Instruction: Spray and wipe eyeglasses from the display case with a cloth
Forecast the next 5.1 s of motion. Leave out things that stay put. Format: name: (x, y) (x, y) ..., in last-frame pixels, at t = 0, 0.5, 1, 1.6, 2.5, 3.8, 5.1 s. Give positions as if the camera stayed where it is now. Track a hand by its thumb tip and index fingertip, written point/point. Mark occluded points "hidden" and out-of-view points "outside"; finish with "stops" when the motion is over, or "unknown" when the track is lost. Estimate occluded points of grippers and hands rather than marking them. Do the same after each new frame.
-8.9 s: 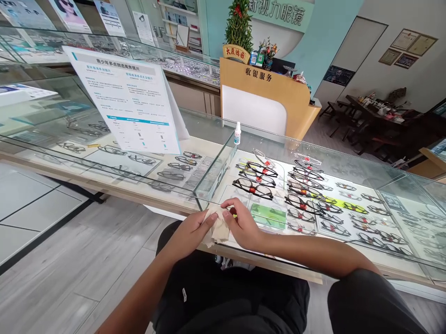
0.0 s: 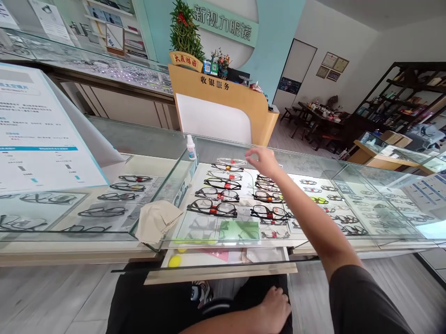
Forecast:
black-framed eyeglasses: (271, 214) (271, 214) (271, 205) (256, 156) (246, 157) (255, 156) (286, 156)
right hand: (248, 159)/(245, 159) (275, 210)/(273, 210) (274, 206)/(271, 206) (258, 157)/(251, 156) (248, 161)/(245, 165) (257, 159)/(255, 164) (285, 158)/(283, 160)

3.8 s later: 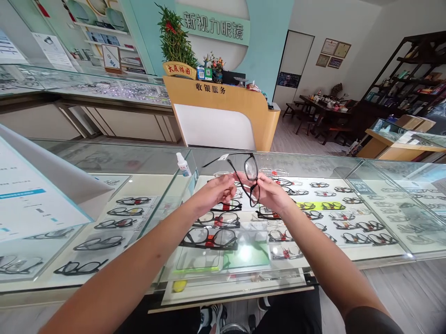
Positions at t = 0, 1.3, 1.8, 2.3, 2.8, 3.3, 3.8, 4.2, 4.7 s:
small white spray bottle: (183, 166) (183, 166) (183, 166) (183, 166) (180, 161) (205, 180) (215, 185) (219, 187) (227, 196)
black-framed eyeglasses: (252, 181) (293, 192) (279, 191) (285, 172) (293, 164) (258, 181) (243, 187) (233, 195) (248, 182)
left hand: (237, 179)/(238, 184) (179, 220)/(174, 222) (157, 244)/(154, 231) (182, 174)/(171, 166) (193, 156)/(189, 157) (191, 153)/(209, 189) (219, 167)/(219, 195) (225, 170)/(221, 196) (238, 184)/(224, 208)
right hand: (256, 180)/(255, 183) (292, 184)/(289, 183) (282, 175)/(277, 171) (286, 170)/(281, 168) (295, 163)/(289, 165) (261, 179)/(257, 174) (246, 186)/(248, 187) (239, 194)/(240, 193) (251, 180)/(252, 183)

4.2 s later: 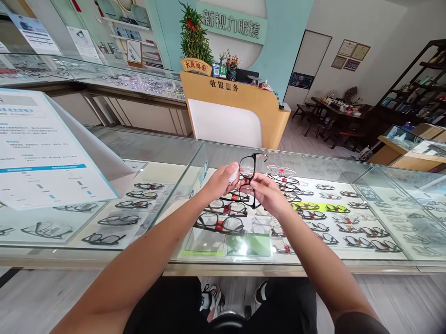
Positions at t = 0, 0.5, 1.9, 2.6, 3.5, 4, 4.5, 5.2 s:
beige cleaning cloth: (181, 215) (181, 215) (181, 215) (187, 213) (161, 207) (162, 195) (221, 170) (242, 162)
small white spray bottle: (232, 175) (240, 184) (199, 159) stops
black-framed eyeglasses: (247, 181) (260, 170) (262, 171) (262, 173) (262, 174) (261, 175) (263, 173) (266, 169)
left hand: (238, 161)/(232, 184) (250, 174)/(234, 195) (206, 166)/(201, 159) (187, 223)/(185, 218) (155, 185)/(158, 189) (167, 182)/(165, 181) (224, 158)/(216, 156) (237, 160)/(234, 154)
right hand: (251, 182)/(251, 183) (263, 171)/(262, 174) (266, 170)/(264, 173) (265, 172)/(263, 174) (264, 174)/(264, 175) (264, 175)/(264, 177) (266, 173)/(266, 175) (270, 168)/(270, 173)

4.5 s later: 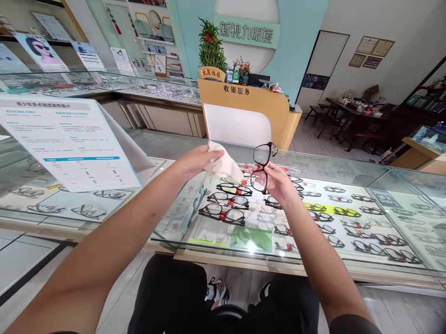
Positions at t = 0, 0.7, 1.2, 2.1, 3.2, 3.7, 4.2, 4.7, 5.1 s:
beige cleaning cloth: (224, 164) (244, 155) (238, 152) (239, 165) (246, 158) (251, 157) (245, 164) (250, 156) (248, 158)
black-framed eyeglasses: (261, 167) (264, 164) (264, 164) (258, 168) (253, 171) (253, 173) (255, 170) (254, 171) (252, 174)
left hand: (227, 153)/(222, 153) (239, 155)/(236, 150) (228, 139)/(240, 146) (248, 163)/(249, 158) (253, 158)/(245, 154) (252, 166)/(252, 162) (252, 157)/(254, 150) (256, 165)/(251, 163) (256, 168)/(250, 167)
right hand: (263, 167)/(264, 170) (267, 163)/(268, 168) (265, 164)/(265, 167) (260, 167)/(259, 170) (253, 172)/(256, 176) (255, 172)/(252, 174) (256, 171)/(255, 173) (256, 171)/(254, 174) (253, 173)/(249, 176)

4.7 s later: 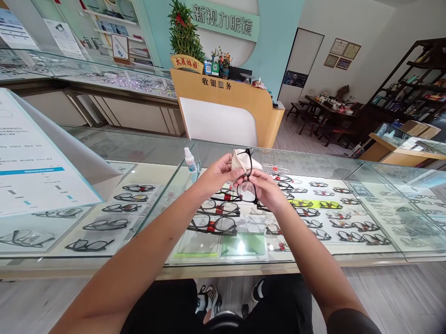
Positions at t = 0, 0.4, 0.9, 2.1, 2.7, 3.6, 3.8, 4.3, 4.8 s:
beige cleaning cloth: (243, 164) (241, 167) (240, 163) (256, 122) (247, 124) (245, 120) (245, 120) (244, 121) (238, 112)
black-framed eyeglasses: (245, 177) (244, 180) (244, 179) (261, 142) (250, 141) (255, 138) (251, 136) (255, 133) (253, 126)
left hand: (247, 170)/(241, 168) (248, 174)/(240, 173) (241, 163)/(240, 168) (267, 145)/(262, 125) (246, 102)/(241, 127) (247, 111)/(245, 127) (254, 136)/(246, 118) (252, 126)/(248, 119) (231, 85)/(239, 104)
right hand: (248, 177)/(245, 180) (245, 180)/(239, 182) (245, 178)/(241, 181) (266, 148)/(255, 144) (250, 143)/(242, 149) (257, 136)/(250, 145) (254, 133)/(247, 138) (257, 129)/(251, 138) (261, 121)/(253, 130)

